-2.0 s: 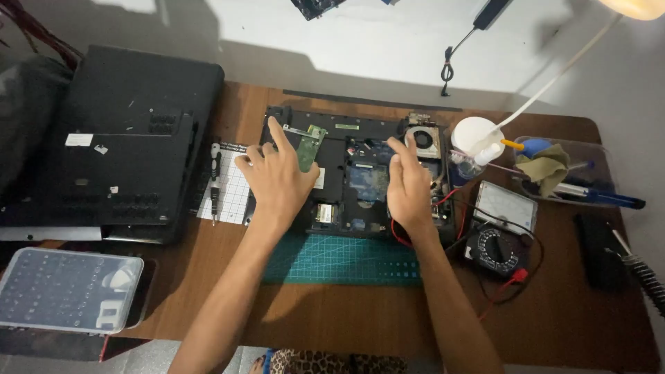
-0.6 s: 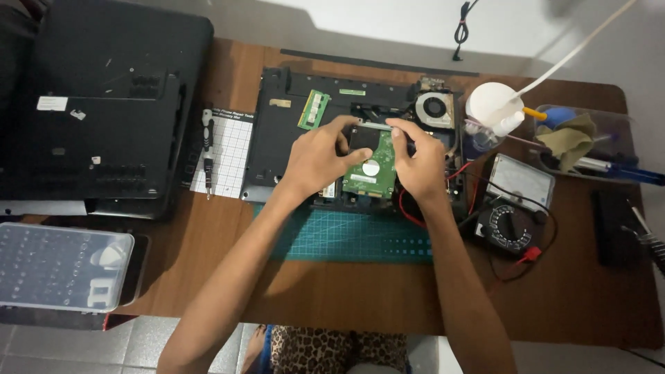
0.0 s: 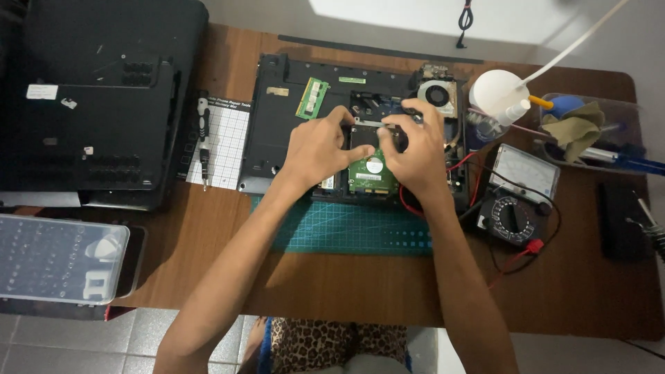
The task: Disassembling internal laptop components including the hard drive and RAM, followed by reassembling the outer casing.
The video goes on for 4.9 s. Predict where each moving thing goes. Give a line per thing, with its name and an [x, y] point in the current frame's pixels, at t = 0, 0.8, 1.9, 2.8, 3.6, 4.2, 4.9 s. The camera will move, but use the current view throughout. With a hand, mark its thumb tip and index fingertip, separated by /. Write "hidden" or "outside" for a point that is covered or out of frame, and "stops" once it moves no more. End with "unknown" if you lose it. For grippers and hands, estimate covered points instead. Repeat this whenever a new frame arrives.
2.5-inch laptop hard drive: [372, 159] [374, 162] [386, 146] [375, 155] [388, 128] [381, 148] [378, 142]
left hand: [366, 152]/[351, 127] [364, 156]/[354, 127] [364, 148]/[370, 139] [348, 154]/[370, 148] [417, 172]/[403, 154] [376, 145]/[362, 112] [369, 143]/[344, 123]
right hand: [382, 129]/[386, 124] [372, 135]/[373, 116] [408, 138]/[409, 132] [382, 145]/[396, 119] [397, 133]/[404, 107] [389, 130]/[409, 117] [384, 140]/[397, 112]

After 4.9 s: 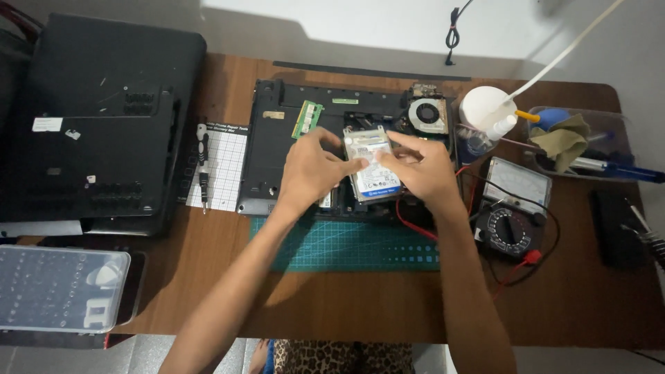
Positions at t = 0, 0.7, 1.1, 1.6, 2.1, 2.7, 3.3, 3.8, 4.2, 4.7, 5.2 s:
2.5-inch laptop hard drive: [372, 164] [377, 163] [377, 162] [374, 174] [371, 176] [385, 156] [369, 172] [372, 170] [373, 167] [379, 148] [375, 151]
left hand: [363, 166]/[338, 147] [352, 155]/[351, 145] [360, 173]/[344, 167] [364, 172]/[355, 171] [352, 170]/[345, 148] [359, 167]/[359, 153] [347, 163]/[350, 169] [345, 169]/[360, 152] [342, 169]/[362, 127] [352, 153]/[353, 125] [354, 153]/[338, 114]
right hand: [377, 161]/[389, 134] [388, 156]/[398, 130] [389, 143]/[406, 132] [374, 141]/[391, 133] [372, 146]/[388, 135] [406, 151]/[401, 131] [386, 159]/[394, 141] [384, 152]/[397, 135] [386, 151]/[399, 130] [407, 136]/[410, 130] [402, 156]/[411, 108]

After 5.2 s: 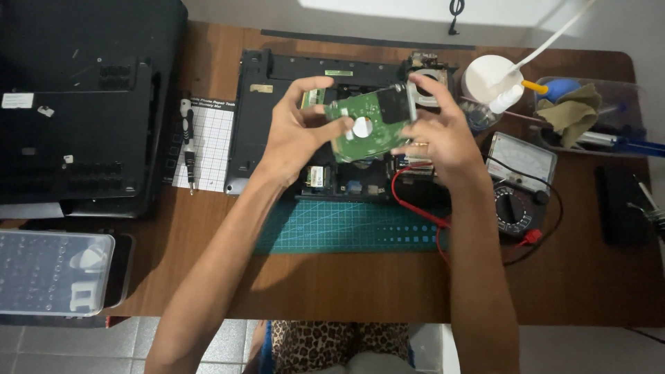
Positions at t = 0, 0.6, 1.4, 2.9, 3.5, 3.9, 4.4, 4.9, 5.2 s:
2.5-inch laptop hard drive: [371, 124] [362, 147] [368, 157] [359, 148] stops
green RAM stick: [313, 100] [313, 100] [313, 100] [313, 100] [313, 100] [313, 100] [301, 100] [294, 101] [304, 108]
left hand: [348, 125]/[331, 83] [359, 129]/[351, 99] [354, 153]/[345, 142] [359, 187]/[352, 154] [357, 191]/[351, 96] [359, 186]/[347, 109] [362, 175]/[351, 86] [326, 121]/[300, 87] [316, 124]/[310, 109]
right hand: [400, 128]/[410, 76] [375, 154]/[380, 110] [379, 159]/[383, 127] [362, 203]/[379, 106] [371, 201]/[381, 104] [368, 197]/[378, 109] [366, 192]/[382, 110] [365, 133]/[368, 112] [390, 109]/[386, 104]

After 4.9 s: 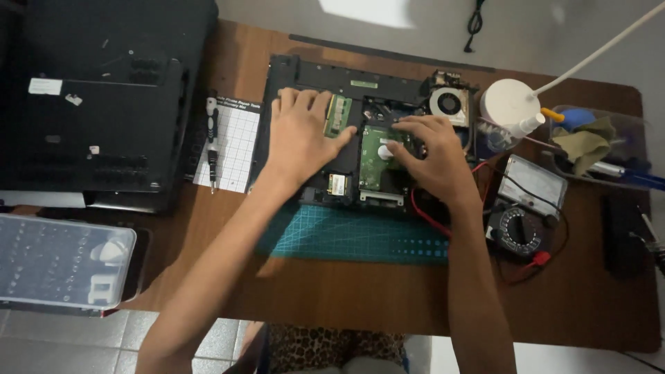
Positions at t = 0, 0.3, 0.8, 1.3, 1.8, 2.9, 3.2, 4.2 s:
green RAM stick: [337, 115] [343, 124] [403, 130] [430, 143] [426, 146] [446, 167] [439, 171] [443, 165]
left hand: [349, 131]/[328, 96] [340, 133]/[335, 118] [400, 143]/[398, 128] [423, 140]/[425, 132] [421, 137]/[426, 130] [436, 163]/[435, 163] [432, 159]/[438, 160] [430, 151]/[441, 150]
right hand: [389, 147]/[393, 126] [415, 125]/[412, 120] [438, 120]/[434, 107] [444, 148]/[443, 146] [437, 189]/[428, 174] [466, 170]/[463, 152] [456, 165]/[453, 158] [463, 160]/[458, 156]

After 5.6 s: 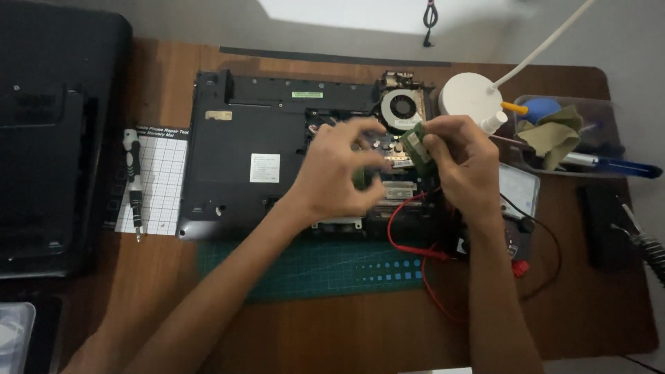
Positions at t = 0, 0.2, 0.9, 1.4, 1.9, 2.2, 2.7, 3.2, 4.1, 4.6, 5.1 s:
green RAM stick: [418, 149] [411, 154] [400, 181] [395, 184] [394, 187] [391, 190] [389, 190] [392, 184] [391, 191] stops
left hand: [380, 182]/[387, 170] [378, 219]/[386, 205] [358, 169]/[377, 162] [379, 170]/[377, 169] [378, 171]/[373, 171] [372, 178]/[372, 179] [378, 194]/[374, 180] [382, 176]/[377, 175] [375, 169]/[375, 169] stops
right hand: [423, 136]/[423, 123] [417, 140]/[413, 132] [398, 167]/[390, 162] [395, 172]/[386, 168] [399, 187]/[403, 174] [399, 193]/[400, 183] [398, 191]/[396, 182] [401, 181]/[394, 165] [395, 184]/[393, 180] [396, 189]/[387, 181] [391, 197]/[383, 180]

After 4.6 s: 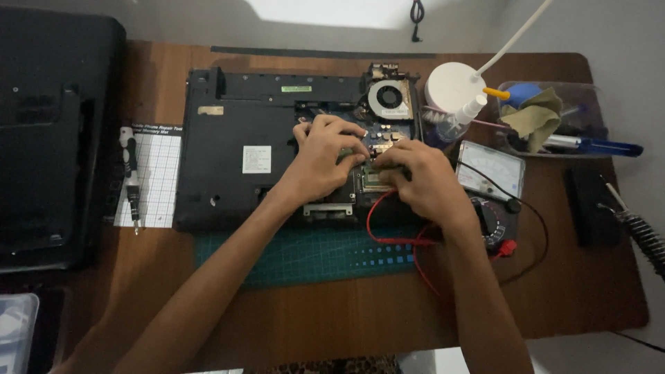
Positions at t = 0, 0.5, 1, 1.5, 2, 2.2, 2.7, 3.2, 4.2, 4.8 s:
green RAM stick: [378, 179] [377, 180] [376, 180] [382, 178] [390, 177] [391, 175] [398, 175] [397, 175] [385, 175] [384, 177]
left hand: [363, 157]/[362, 160] [363, 156]/[362, 160] [363, 156]/[363, 158] [377, 177]/[366, 167] [373, 182]/[386, 164] [391, 182]/[391, 162] [395, 181]/[390, 164] [391, 181]/[394, 165] [376, 137]/[391, 117] [365, 132]/[378, 136]
right hand: [384, 175]/[375, 167] [379, 182]/[370, 166] [378, 181]/[369, 165] [387, 177]/[375, 162] [418, 179]/[411, 164] [414, 182]/[412, 162] [418, 188]/[416, 166] [416, 179]/[414, 164] [410, 173]/[410, 160] [404, 181]/[395, 167]

